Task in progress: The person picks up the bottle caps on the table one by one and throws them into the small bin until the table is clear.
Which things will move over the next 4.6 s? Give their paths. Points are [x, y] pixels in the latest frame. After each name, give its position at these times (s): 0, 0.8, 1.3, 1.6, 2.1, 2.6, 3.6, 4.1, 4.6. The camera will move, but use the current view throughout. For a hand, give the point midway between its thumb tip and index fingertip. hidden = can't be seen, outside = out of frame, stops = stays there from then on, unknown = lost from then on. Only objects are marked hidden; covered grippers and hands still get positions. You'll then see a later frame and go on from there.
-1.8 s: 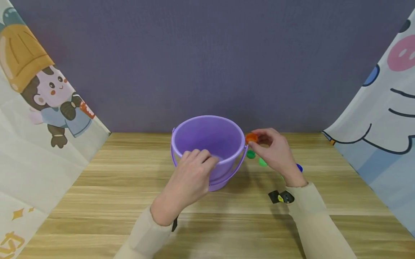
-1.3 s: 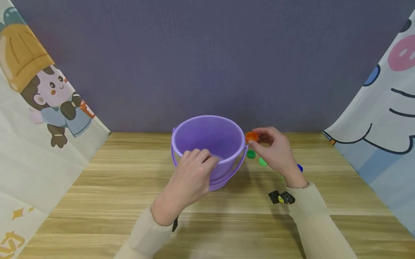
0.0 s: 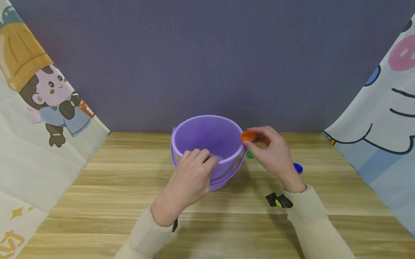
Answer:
orange bottle cap: [247, 137] [241, 139] [237, 141] [229, 149] hidden hidden hidden hidden hidden
right hand: [248, 138] [242, 141] [237, 143] [237, 143] [240, 142] [242, 141] [251, 140] [254, 138] [256, 137]

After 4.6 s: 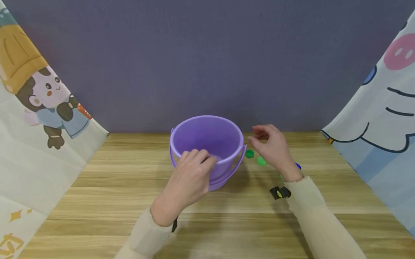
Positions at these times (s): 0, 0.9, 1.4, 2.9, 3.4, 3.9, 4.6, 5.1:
dark green bottle cap: [250, 153] [250, 153] [250, 153] [250, 153] [245, 155] [248, 146] [248, 144] [247, 142]
left hand: [212, 166] [212, 159] [213, 157] [210, 161] [209, 161] [213, 155] stops
right hand: [254, 134] [254, 132] [253, 134] [250, 151] [250, 154] [252, 153] [249, 149] [248, 147]

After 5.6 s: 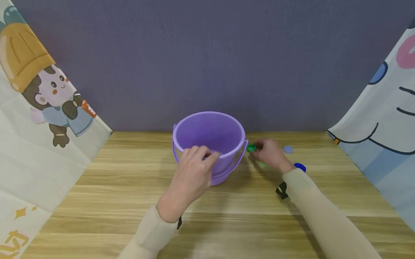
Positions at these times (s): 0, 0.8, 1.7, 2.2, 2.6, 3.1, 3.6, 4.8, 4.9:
dark green bottle cap: [252, 148] [251, 149] [253, 143] [255, 141] [258, 136] [259, 131] [260, 129] [255, 130] [255, 130]
right hand: [254, 150] [254, 150] [256, 145] [259, 142] [261, 137] [262, 133] [263, 130] [258, 132] [257, 132]

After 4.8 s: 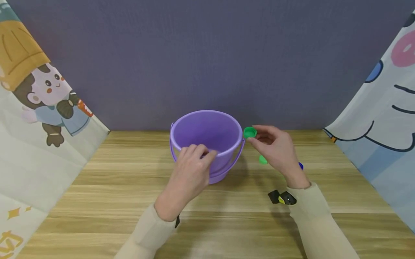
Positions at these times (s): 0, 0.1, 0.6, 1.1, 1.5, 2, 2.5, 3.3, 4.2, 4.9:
dark green bottle cap: [250, 132] [250, 132] [243, 135] [238, 137] [237, 138] [236, 138] [235, 138] hidden hidden hidden
left hand: [213, 158] [213, 158] [211, 159] [210, 159] [211, 158] [212, 159] [212, 159] [212, 159] [212, 159] [220, 145]
right hand: [253, 134] [252, 134] [247, 137] [241, 139] [241, 141] [239, 140] [238, 140] [243, 137] [249, 135] [258, 122]

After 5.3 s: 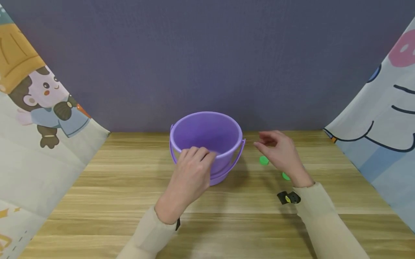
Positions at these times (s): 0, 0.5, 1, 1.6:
left hand: [213, 160] [209, 166] [199, 178] [199, 179]
right hand: [260, 140] [262, 149] [260, 163] [262, 165]

